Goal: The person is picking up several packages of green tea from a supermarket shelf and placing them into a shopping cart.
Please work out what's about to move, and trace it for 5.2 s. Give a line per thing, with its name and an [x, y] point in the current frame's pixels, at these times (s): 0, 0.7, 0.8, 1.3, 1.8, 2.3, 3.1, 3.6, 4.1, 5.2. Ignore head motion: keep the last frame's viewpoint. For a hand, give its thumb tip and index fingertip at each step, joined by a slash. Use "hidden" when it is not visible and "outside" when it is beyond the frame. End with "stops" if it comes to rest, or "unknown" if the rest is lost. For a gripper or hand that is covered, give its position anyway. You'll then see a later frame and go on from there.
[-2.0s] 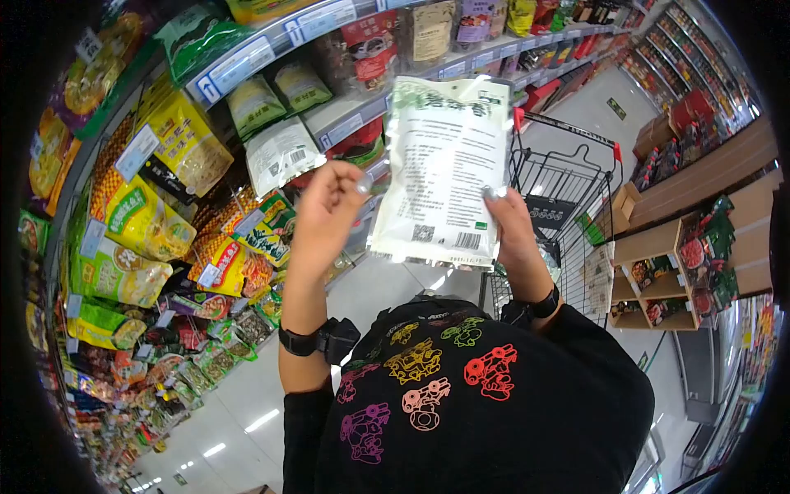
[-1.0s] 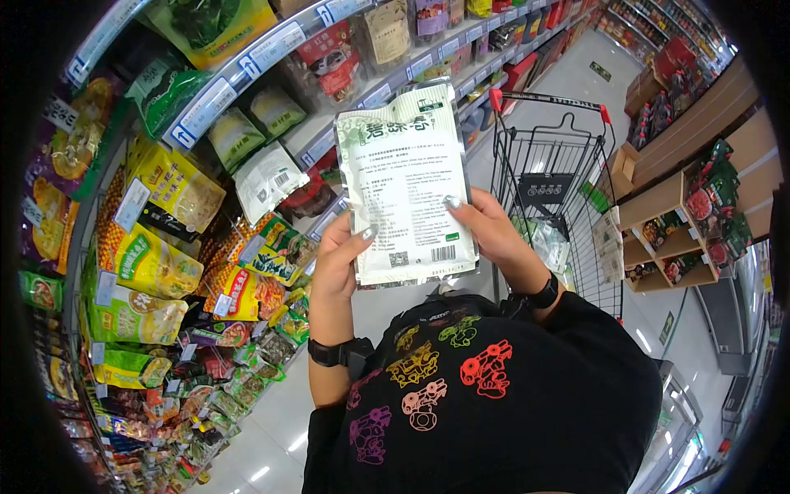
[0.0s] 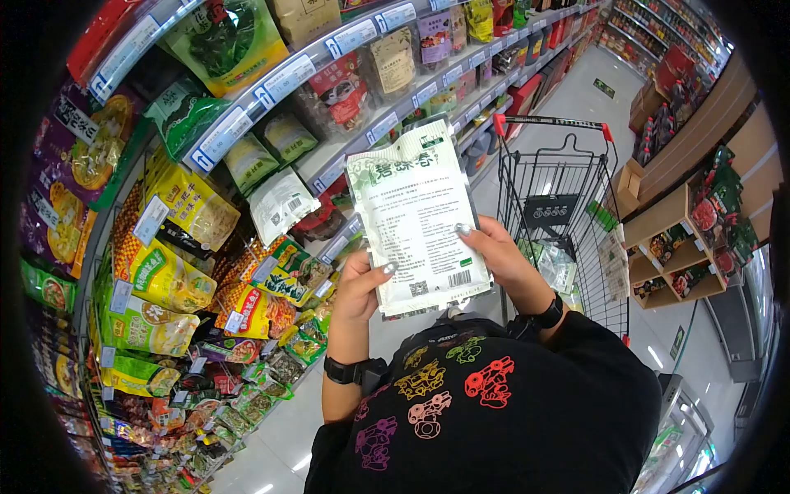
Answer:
white and green tea packet: [417, 220] [421, 236] [418, 241] [373, 313] [380, 336] [390, 339] [486, 321] [504, 312] [460, 299] [438, 303]
left hand: [389, 269]/[397, 250] [396, 285]/[403, 267] [395, 290]/[402, 274] [342, 349]/[352, 336] [339, 357]/[351, 334] [341, 363]/[353, 345] [432, 333]/[452, 315] [447, 321]/[468, 305] [409, 313]/[428, 298] [389, 328]/[403, 313]
right hand: [462, 233]/[441, 225] [465, 243]/[445, 238] [462, 248]/[443, 242] [406, 326]/[390, 317] [403, 357]/[391, 347] [413, 369]/[399, 355] [506, 360]/[494, 343] [519, 351]/[508, 331] [484, 335]/[471, 318] [471, 336]/[454, 318]

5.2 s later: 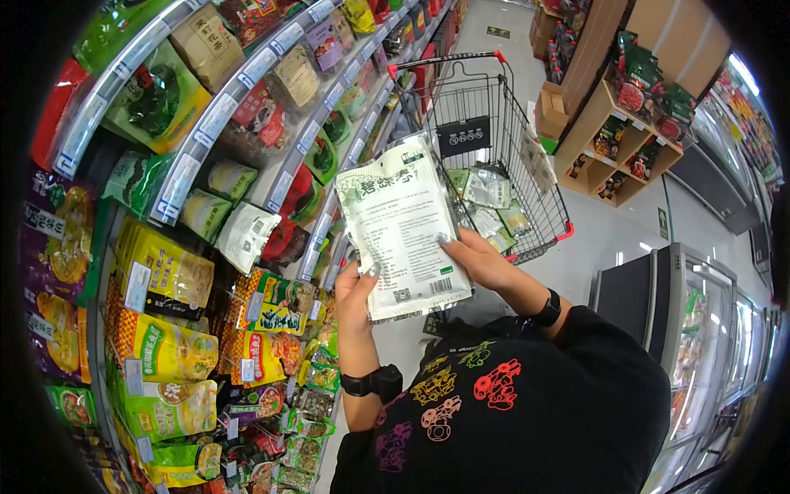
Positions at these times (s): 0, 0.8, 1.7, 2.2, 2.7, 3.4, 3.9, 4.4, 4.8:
white and green tea packet: [402, 230] [452, 215] [387, 242] [338, 262] [336, 243] [335, 240] [340, 230] [351, 225] [363, 234]
left hand: [373, 271]/[380, 255] [413, 248]/[418, 240] [364, 286]/[367, 270] [338, 316]/[333, 296] [342, 298]/[334, 281] [345, 287]/[337, 271] [346, 276]/[342, 266] [348, 271]/[345, 256] [361, 277]/[358, 262]
right hand: [442, 241]/[423, 239] [484, 236]/[467, 230] [425, 253]/[409, 252] [377, 268]/[362, 265] [378, 258]/[364, 250] [373, 262]/[359, 241] [372, 249]/[363, 233] [382, 243]/[372, 228] [394, 249]/[387, 238]

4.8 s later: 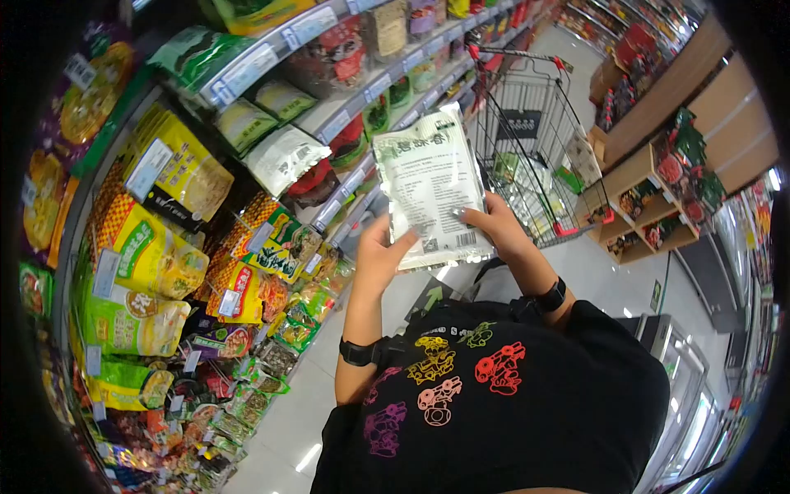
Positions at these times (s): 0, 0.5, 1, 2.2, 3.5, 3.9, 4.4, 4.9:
white and green tea packet: [432, 189] [409, 202] [428, 221] [373, 233] [327, 124] [321, 118] stops
left hand: [416, 231]/[415, 216] [402, 241]/[399, 228] [424, 256]/[422, 245] [370, 301]/[344, 269] [336, 130]/[313, 135] [337, 124]/[306, 130] [379, 189]/[382, 181] [491, 218]/[495, 219]
right hand: [461, 213]/[451, 202] [437, 212]/[425, 205] [454, 230]/[443, 227] [409, 266]/[396, 237] [367, 99]/[352, 103] [363, 103]/[353, 107] [416, 180]/[411, 183] [533, 210]/[528, 212]

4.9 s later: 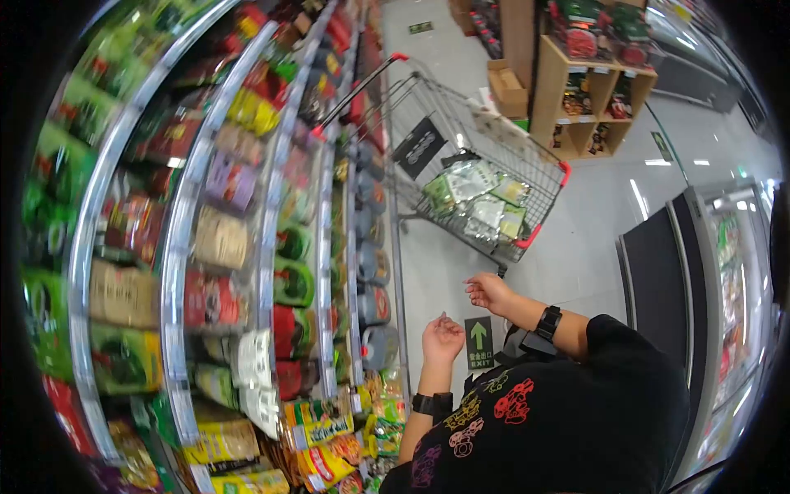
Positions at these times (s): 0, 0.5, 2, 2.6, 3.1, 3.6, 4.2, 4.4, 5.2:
white and green tea packet: [485, 217] [485, 217] [485, 217] [491, 213] [497, 180] [466, 198] [438, 250] [437, 316] [358, 345]
left hand: [438, 319]/[442, 315] [513, 201]/[517, 200] [474, 213]/[472, 216] [482, 204]/[482, 209] [490, 172]/[498, 173] [459, 232]/[463, 213] [454, 295]/[453, 282] [460, 375]/[447, 356] [377, 405]/[360, 394]
right hand: [471, 279]/[467, 283] [543, 185]/[538, 187] [509, 212]/[508, 219] [502, 210]/[504, 218] [519, 183]/[511, 187] [529, 192]/[513, 198] [498, 213]/[489, 231] [490, 280]/[478, 291] [384, 305]/[382, 314]

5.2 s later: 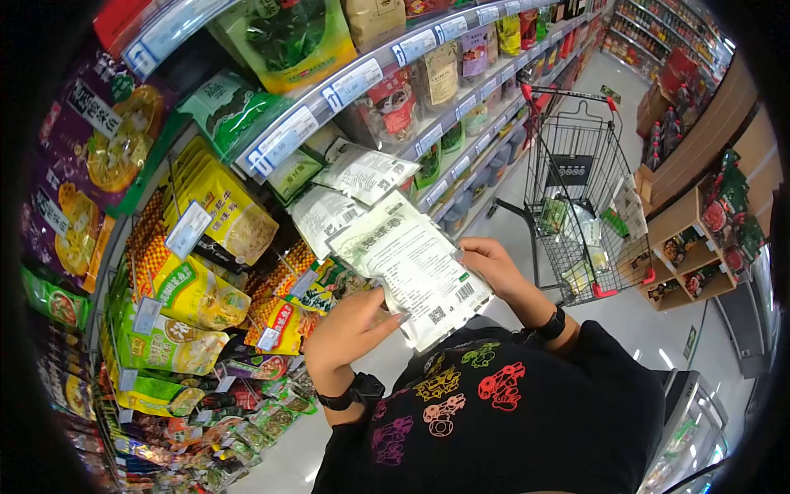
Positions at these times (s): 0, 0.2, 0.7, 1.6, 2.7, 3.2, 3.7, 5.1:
white and green tea packet: [411, 268] [406, 253] [394, 246] [381, 167] [380, 174] stops
left hand: [400, 320]/[392, 303] [398, 296]/[393, 284] [396, 280]/[391, 272] [381, 190]/[354, 177] [383, 252]/[395, 246] [438, 321]/[441, 321] [538, 252]/[541, 254] [577, 202]/[575, 202]
right hand: [460, 259]/[452, 263] [453, 232]/[445, 242] [439, 217]/[428, 221] [428, 168]/[422, 170] [434, 205]/[440, 191] [481, 309]/[483, 307] [578, 270]/[576, 265] [592, 225]/[586, 230]

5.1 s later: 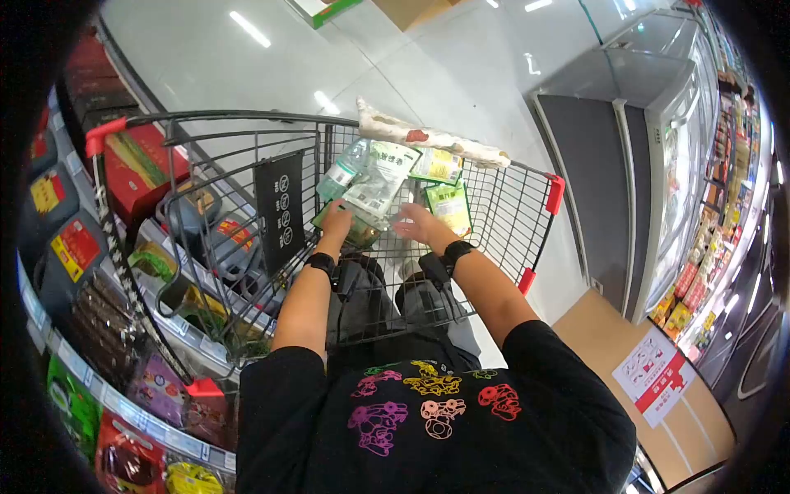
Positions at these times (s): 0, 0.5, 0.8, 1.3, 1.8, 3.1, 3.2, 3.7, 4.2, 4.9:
white and green tea packet: [369, 200] [369, 200] [364, 208] [363, 204] [395, 222] [537, 443] [527, 461] outside [479, 491] [469, 484]
left hand: [347, 209]/[341, 199] [353, 209]/[341, 191] [356, 222]/[349, 217] [363, 217]/[367, 216] [369, 218]/[381, 226] [543, 449]/[528, 450] [532, 467]/[518, 467] outside outside/[471, 493] outside/[472, 485]
right hand: [403, 206]/[402, 206] [394, 205]/[387, 205] [389, 207]/[387, 207] [379, 213]/[377, 214] [421, 222]/[419, 214] [559, 431]/[545, 427] [549, 450]/[535, 445] outside/[485, 493] [489, 487]/[485, 491] [470, 481]/[467, 475]

